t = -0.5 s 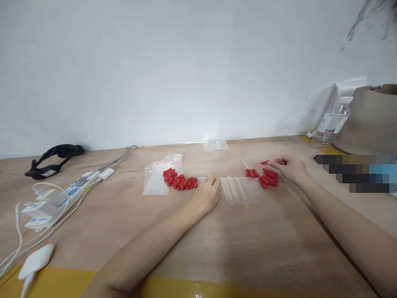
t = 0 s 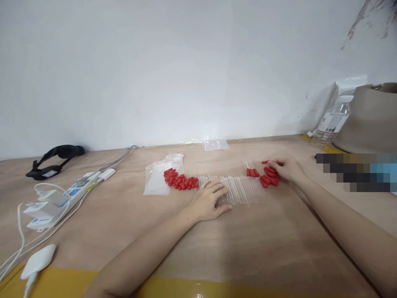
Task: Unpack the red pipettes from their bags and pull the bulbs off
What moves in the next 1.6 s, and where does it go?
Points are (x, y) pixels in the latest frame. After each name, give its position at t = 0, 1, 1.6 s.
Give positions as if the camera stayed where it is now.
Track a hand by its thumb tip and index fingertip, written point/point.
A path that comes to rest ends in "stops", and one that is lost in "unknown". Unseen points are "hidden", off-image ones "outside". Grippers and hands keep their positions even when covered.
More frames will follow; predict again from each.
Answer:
clear pipette with red bulb: (254, 168) (241, 162) (225, 205)
left hand: (231, 209)/(231, 190) (221, 195)/(221, 180) (218, 205)/(221, 203)
right hand: (269, 162)/(269, 165) (246, 168)/(246, 167) (231, 206)/(230, 205)

